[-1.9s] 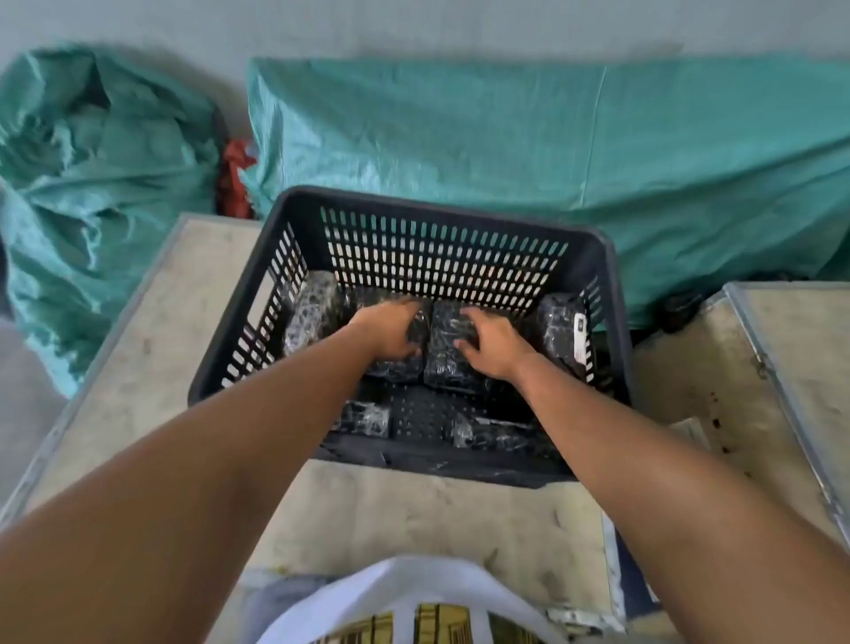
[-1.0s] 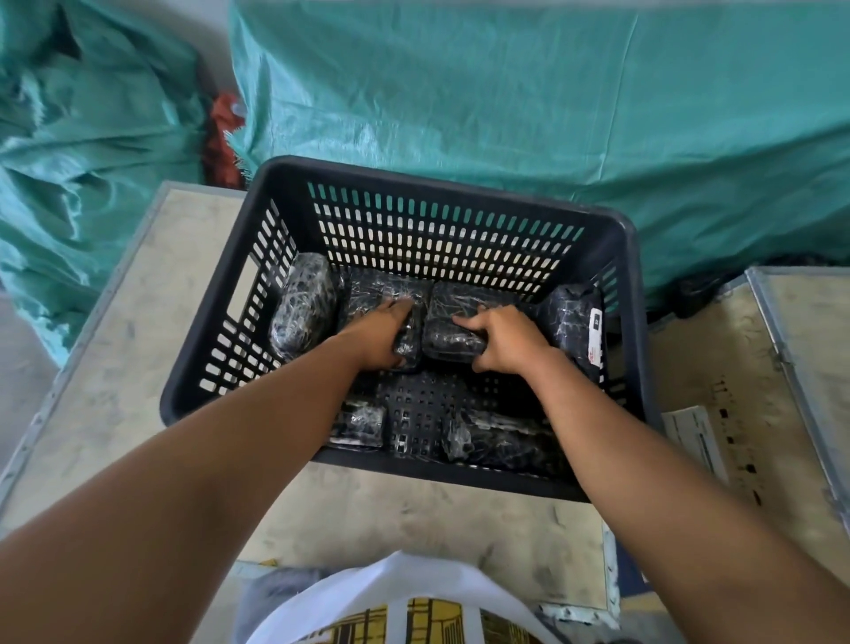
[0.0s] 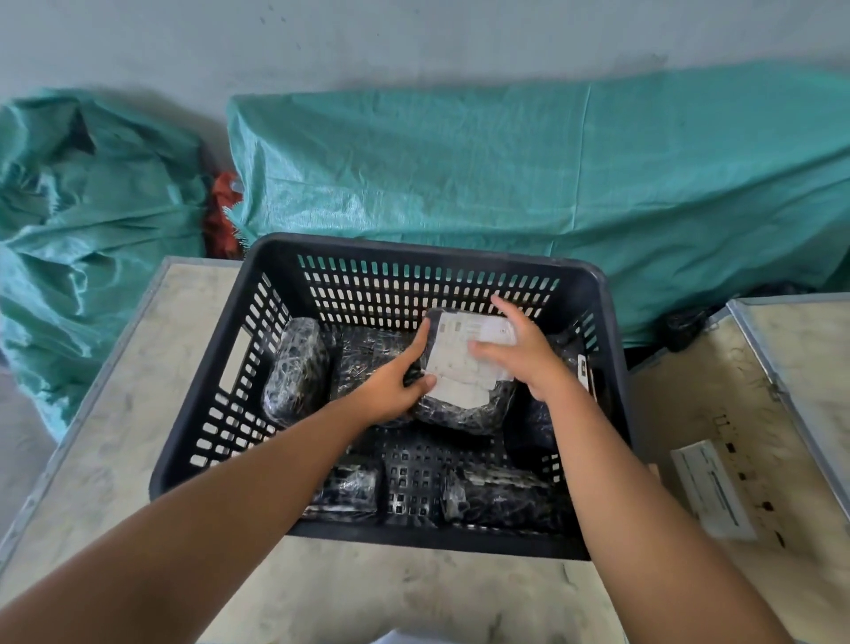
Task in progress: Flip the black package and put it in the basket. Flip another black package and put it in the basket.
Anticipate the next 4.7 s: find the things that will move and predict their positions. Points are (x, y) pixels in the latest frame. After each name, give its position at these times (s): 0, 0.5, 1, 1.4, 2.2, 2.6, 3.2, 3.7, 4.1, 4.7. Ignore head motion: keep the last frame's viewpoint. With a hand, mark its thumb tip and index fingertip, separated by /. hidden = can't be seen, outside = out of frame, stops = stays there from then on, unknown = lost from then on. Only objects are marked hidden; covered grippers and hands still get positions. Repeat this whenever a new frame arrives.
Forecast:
black wrapped package with white label: (466, 369) (464, 370) (465, 390) (463, 385) (490, 425) (490, 425) (490, 425) (490, 425) (490, 425) hidden
black package with red-stamped label: (558, 396) (558, 396) (558, 396) (558, 396) (530, 397) (522, 390) (546, 335) (485, 334) (472, 340) (464, 366)
left hand: (438, 376)/(427, 316) (447, 386)/(430, 331) (426, 417)/(434, 365) (429, 421)/(444, 378) (417, 426)/(442, 379) (429, 425)/(456, 371) (506, 394)/(495, 305) (446, 320)/(461, 268) (451, 338)/(457, 288) (450, 430)/(439, 342)
right hand: (467, 349)/(490, 297) (469, 399)/(484, 320) (479, 413)/(470, 350) (464, 403)/(484, 363) (501, 405)/(535, 346) (508, 389)/(529, 338) (540, 304)/(541, 278) (522, 365)/(542, 299) (490, 379)/(509, 302) (482, 396)/(505, 342)

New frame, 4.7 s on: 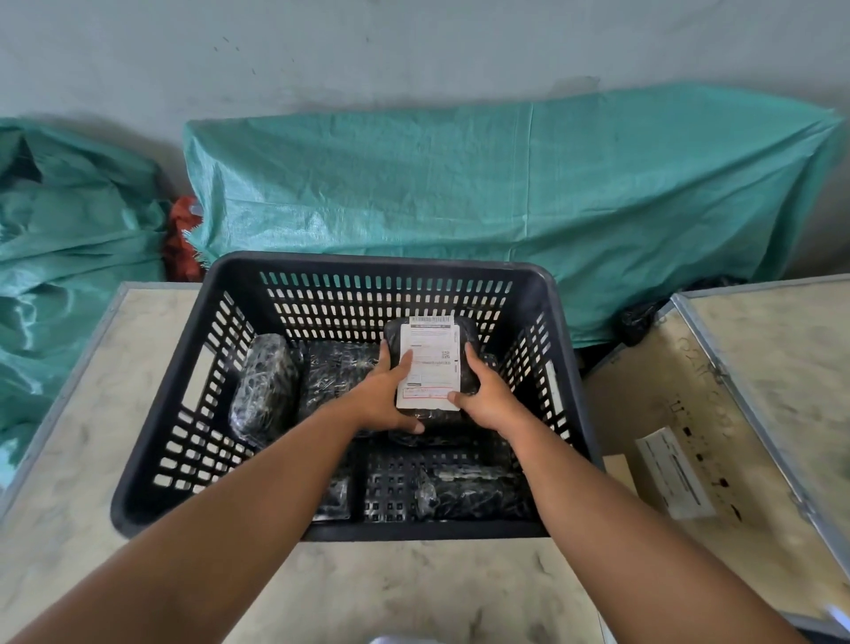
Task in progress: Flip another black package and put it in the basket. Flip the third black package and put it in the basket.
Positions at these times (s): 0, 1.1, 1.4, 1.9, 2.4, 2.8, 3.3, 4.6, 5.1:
black package with red-stamped label: (430, 370) (434, 376) (430, 424) stops
black plastic-wrapped package with barcode label: (473, 494) (473, 494) (466, 486) (467, 471) (452, 427) (477, 346) (448, 332) (437, 359) (431, 368)
left hand: (420, 433)/(405, 349) (439, 420)/(448, 368) (433, 504)/(461, 475) (438, 476)/(459, 419) (416, 411)/(432, 363) (409, 299)/(410, 232) (425, 365)/(412, 298) (414, 382)/(415, 333) (419, 384)/(415, 333)
right hand: (449, 398)/(469, 345) (479, 400)/(475, 354) (493, 515)/(472, 492) (494, 448)/(471, 439) (494, 418)/(488, 401) (505, 374)/(508, 325) (463, 339)/(469, 297) (442, 375)/(461, 333) (444, 376)/(461, 334)

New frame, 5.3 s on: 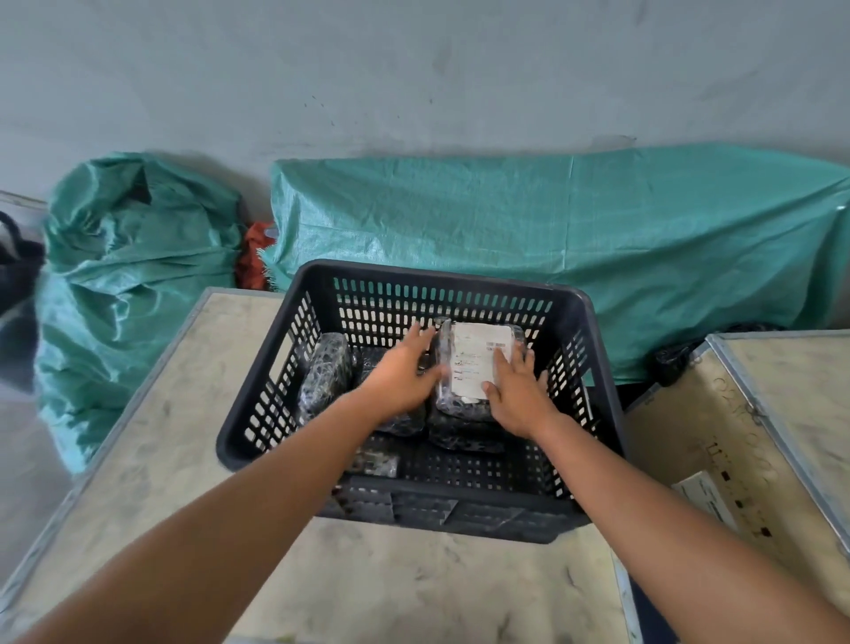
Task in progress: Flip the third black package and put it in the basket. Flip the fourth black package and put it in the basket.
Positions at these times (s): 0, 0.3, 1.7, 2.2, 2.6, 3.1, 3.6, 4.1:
black wrapped package with creased label: (394, 405) (394, 405) (377, 370) (386, 360) (397, 355) (382, 332) (380, 358) (391, 372)
left hand: (449, 370)/(436, 324) (309, 348)/(302, 307) (275, 377)/(289, 338) (281, 372)/(288, 326) (342, 340)/(354, 325) (359, 335)/(369, 308) (366, 387)/(373, 328) (367, 407)/(378, 355)
right hand: (486, 384)/(500, 348) (399, 365)/(405, 326) (381, 368)/(374, 335) (415, 342)/(399, 303) (442, 316)/(414, 279) (420, 325)/(433, 273) (393, 380)/(417, 325) (400, 381)/(417, 353)

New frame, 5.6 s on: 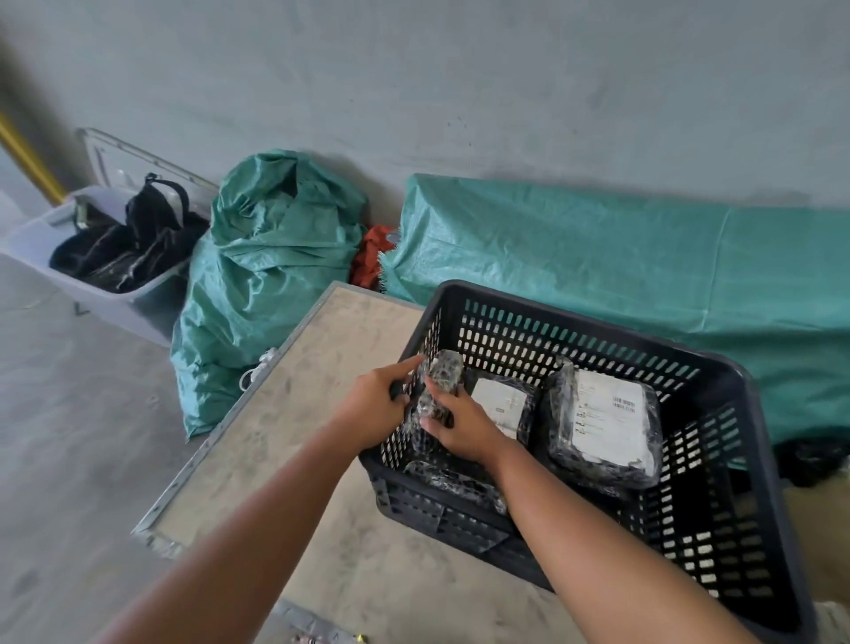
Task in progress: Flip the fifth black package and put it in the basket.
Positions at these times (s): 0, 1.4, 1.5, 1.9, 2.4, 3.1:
black bubble-wrapped package with white label: (440, 386) (539, 360) (535, 361) (523, 331) (493, 398) (492, 402)
left hand: (397, 398)/(420, 355) (481, 347)/(498, 315) (487, 339)/(513, 311) (494, 333)/(507, 299) (475, 421)/(487, 363) (464, 439)/(481, 372)
right hand: (420, 419)/(427, 376) (620, 349)/(598, 304) (633, 335)/(604, 301) (575, 332)/(576, 287) (497, 420)/(519, 367) (498, 421)/(526, 380)

